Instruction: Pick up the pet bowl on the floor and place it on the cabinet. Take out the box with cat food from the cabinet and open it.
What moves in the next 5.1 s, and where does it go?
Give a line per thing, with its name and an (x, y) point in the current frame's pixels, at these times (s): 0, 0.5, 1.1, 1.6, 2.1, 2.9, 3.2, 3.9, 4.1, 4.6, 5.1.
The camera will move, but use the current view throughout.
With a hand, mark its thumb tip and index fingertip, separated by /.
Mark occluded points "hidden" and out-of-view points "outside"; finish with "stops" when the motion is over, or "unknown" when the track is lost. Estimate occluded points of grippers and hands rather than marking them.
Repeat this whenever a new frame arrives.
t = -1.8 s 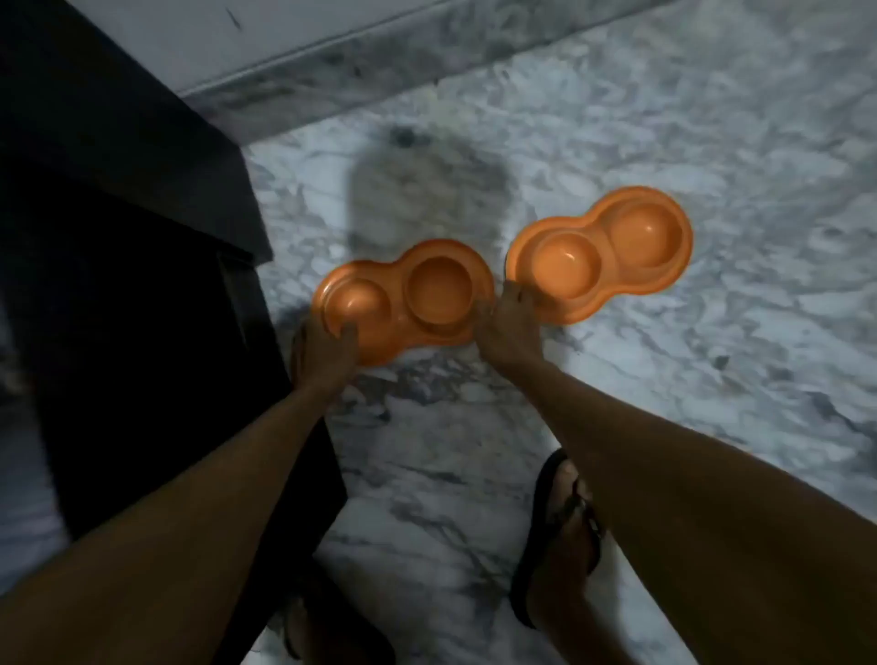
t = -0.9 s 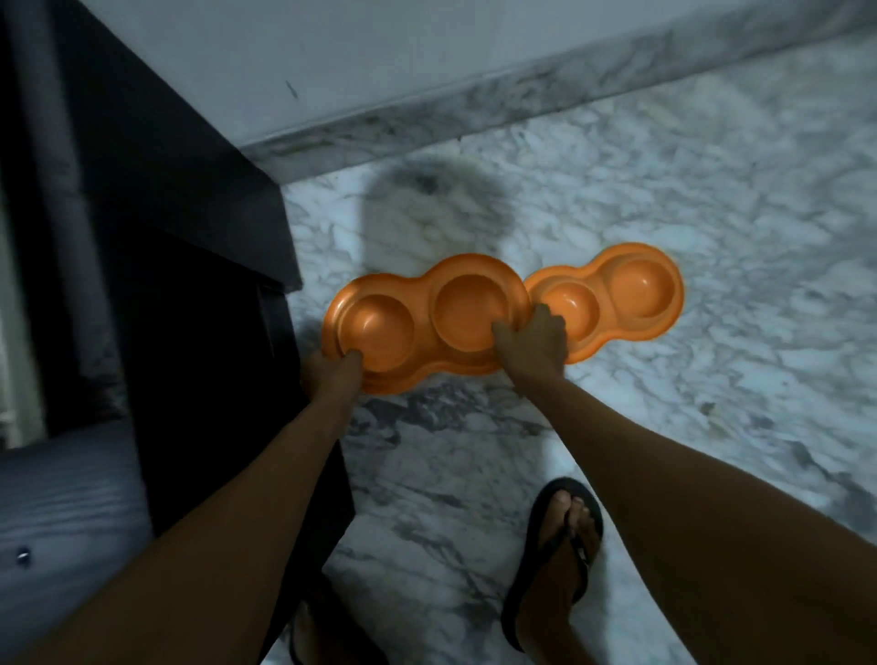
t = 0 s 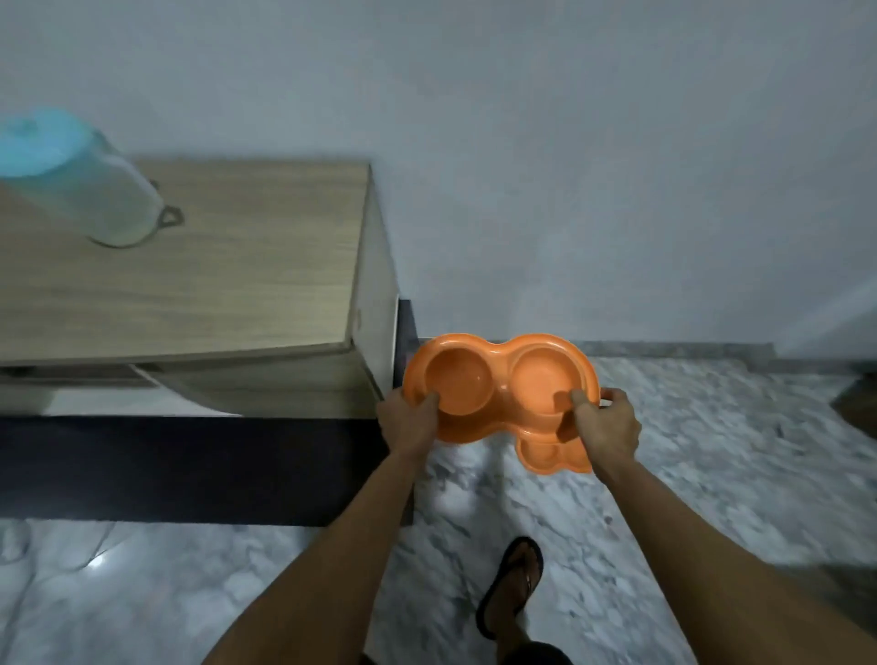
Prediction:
orange double pet bowl: (502, 387) (237, 380) outside outside outside outside stops
left hand: (435, 391)/(429, 404) (129, 389)/(135, 402) outside outside outside outside outside outside outside outside outside
right hand: (572, 390)/(594, 393) (305, 370)/(348, 370) outside/(51, 271) outside/(14, 253) outside/(32, 264) outside outside outside/(28, 367) (2, 364)/(31, 360) outside/(14, 366) outside

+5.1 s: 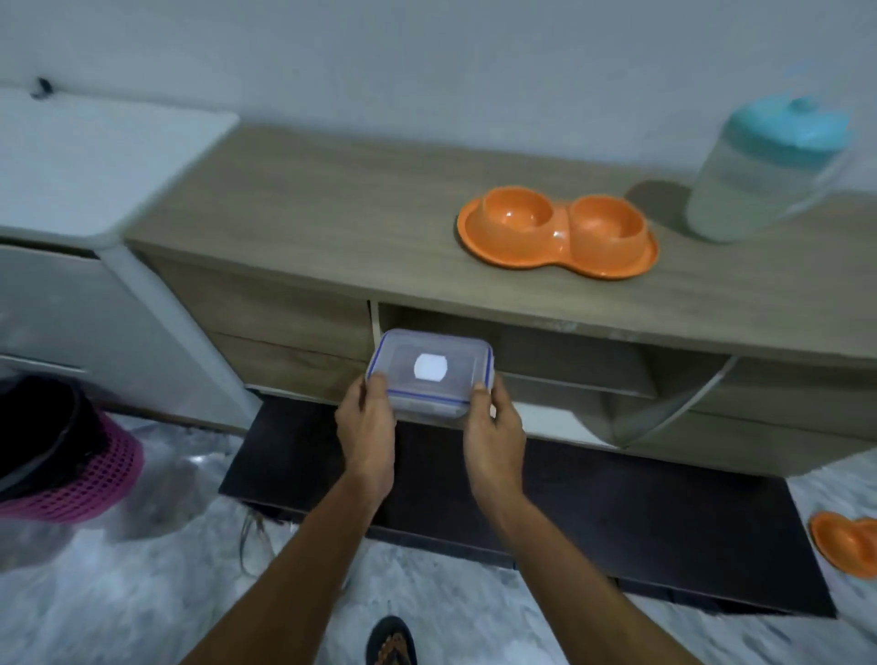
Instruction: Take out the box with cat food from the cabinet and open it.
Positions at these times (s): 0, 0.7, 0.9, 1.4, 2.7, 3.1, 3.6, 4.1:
clear plastic cat food box: (430, 388) (396, 199) (382, 194) (378, 194) (391, 211) (392, 210) (398, 224) (400, 228)
clear clip lid with blue rim: (430, 366) (388, 154) (375, 155) (371, 152) (381, 168) (382, 165) (390, 179) (391, 182)
left hand: (382, 376)/(396, 375) (350, 186)/(360, 189) (341, 180)/(348, 182) (327, 145)/(338, 172) (345, 128)/(343, 170) (341, 147)/(307, 179) (383, 193)/(377, 210) (382, 190)/(372, 207)
right hand: (481, 382)/(482, 362) (447, 182)/(438, 185) (427, 188)/(425, 191) (438, 166)/(432, 184) (449, 154)/(450, 192) (420, 128)/(432, 148) (378, 159)/(399, 181) (385, 155)/(400, 187)

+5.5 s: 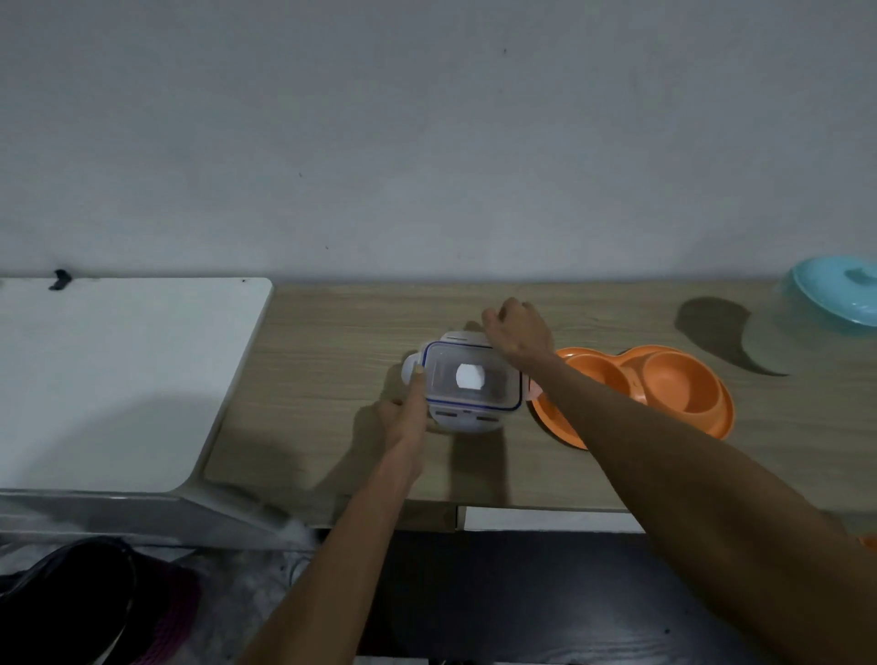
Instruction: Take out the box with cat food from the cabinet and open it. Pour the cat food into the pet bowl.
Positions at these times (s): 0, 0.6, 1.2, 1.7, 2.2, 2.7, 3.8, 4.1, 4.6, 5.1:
clear plastic cat food box: (469, 392) (462, 385) (462, 385) (462, 385) (464, 380) (515, 348) (653, 356) stops
clear clip lid with blue rim: (470, 376) (468, 366) (477, 316) (475, 324) stops
left hand: (422, 368)/(409, 399) (411, 359)/(420, 369) (427, 305)/(432, 310) (428, 316)/(429, 318) (391, 368)/(409, 375) (448, 388)/(442, 376) (581, 434)/(544, 373) stops
right hand: (489, 310)/(500, 321) (521, 354)/(528, 357) (520, 306)/(520, 313) (526, 312)/(525, 317) (501, 373)/(512, 366) (560, 338)/(557, 350) (667, 363)/(718, 369) (659, 370)/(706, 371) (656, 369)/(706, 367) (661, 368)/(714, 367)

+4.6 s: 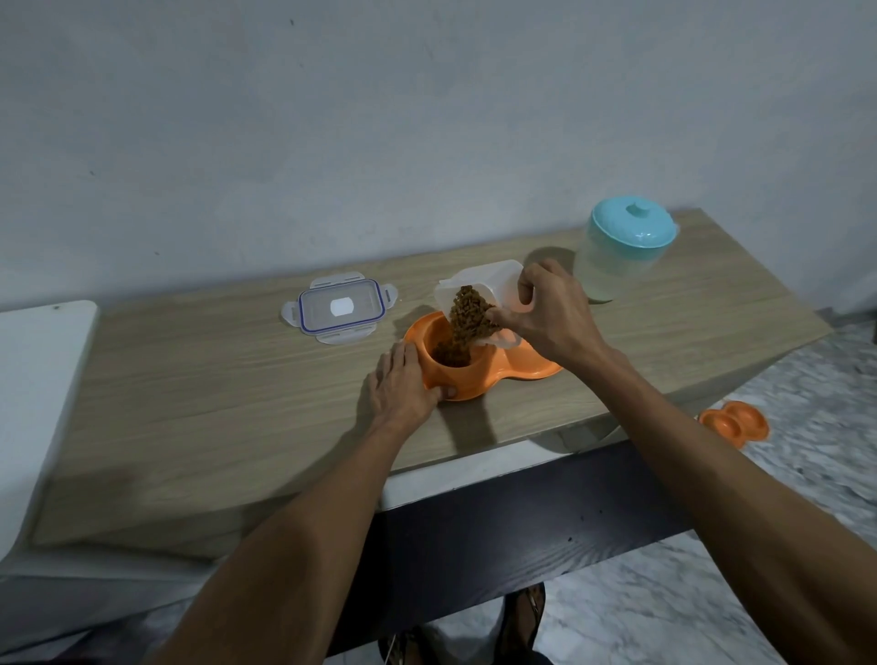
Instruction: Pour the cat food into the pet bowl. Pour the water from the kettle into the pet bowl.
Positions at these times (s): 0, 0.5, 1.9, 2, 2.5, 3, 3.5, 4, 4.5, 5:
clear plastic cat food box: (482, 303) (485, 302) (449, 273) stops
translucent water pitcher with blue lid: (623, 248) (623, 248) (623, 248) (623, 248) (623, 248) (623, 248) (617, 248) (597, 248) (586, 263) (587, 266)
left hand: (452, 389)/(407, 337) (451, 388)/(410, 337) (473, 393)/(416, 331) (472, 393)/(417, 332) (490, 386)/(421, 326) (558, 355)/(497, 300) stops
right hand: (490, 313)/(526, 303) (494, 312)/(532, 302) (475, 247)/(481, 255) (470, 251)/(475, 259) (518, 250)/(512, 262) (659, 274)/(647, 288) (671, 212)/(653, 234) (639, 209)/(650, 222) (619, 212)/(634, 229) (617, 211)/(632, 233)

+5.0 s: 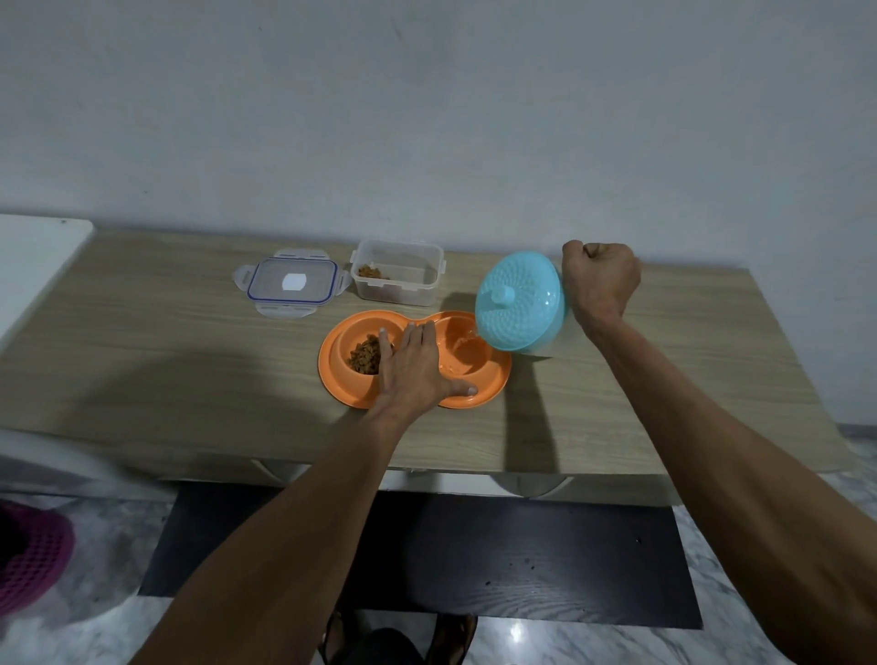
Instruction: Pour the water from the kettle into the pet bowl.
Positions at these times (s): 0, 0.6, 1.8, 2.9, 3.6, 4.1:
translucent water pitcher with blue lid: (528, 304) (530, 307) (531, 306) (546, 298) (567, 285) (566, 287)
left hand: (476, 385)/(429, 316) (477, 386)/(428, 316) (476, 386)/(429, 316) (477, 386)/(429, 317) (476, 386)/(428, 318) (467, 371)/(410, 305)
right hand: (578, 250)/(583, 280) (579, 251)/(583, 282) (581, 248)/(584, 279) (605, 260)/(615, 277) (614, 269)/(621, 278) (634, 324)/(618, 342)

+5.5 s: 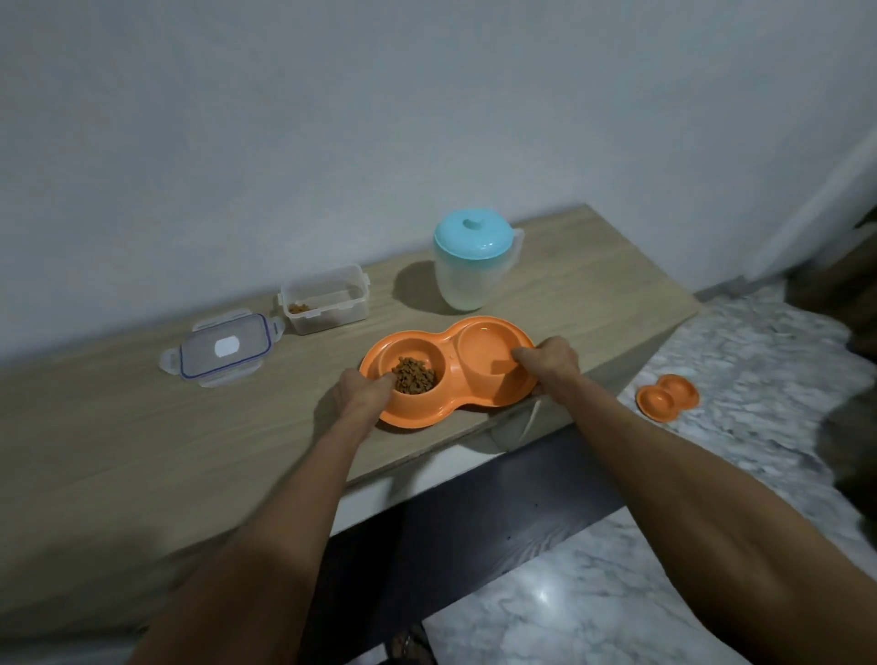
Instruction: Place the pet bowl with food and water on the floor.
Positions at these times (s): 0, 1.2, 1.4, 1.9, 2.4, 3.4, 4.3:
orange double pet bowl: (451, 370) (856, 377) (827, 360) (716, 369) (628, 405) (611, 415) (616, 412)
left hand: (393, 371)/(376, 383) (797, 365)/(776, 378) (776, 357)/(757, 365) (686, 374)/(678, 380) (605, 413)/(597, 419) (589, 417)/(573, 419) (650, 402)/(639, 399)
right hand: (512, 351)/(531, 361) outside outside (749, 361)/(753, 360) (653, 395)/(655, 396) (635, 406)/(638, 407) (689, 391)/(698, 393)

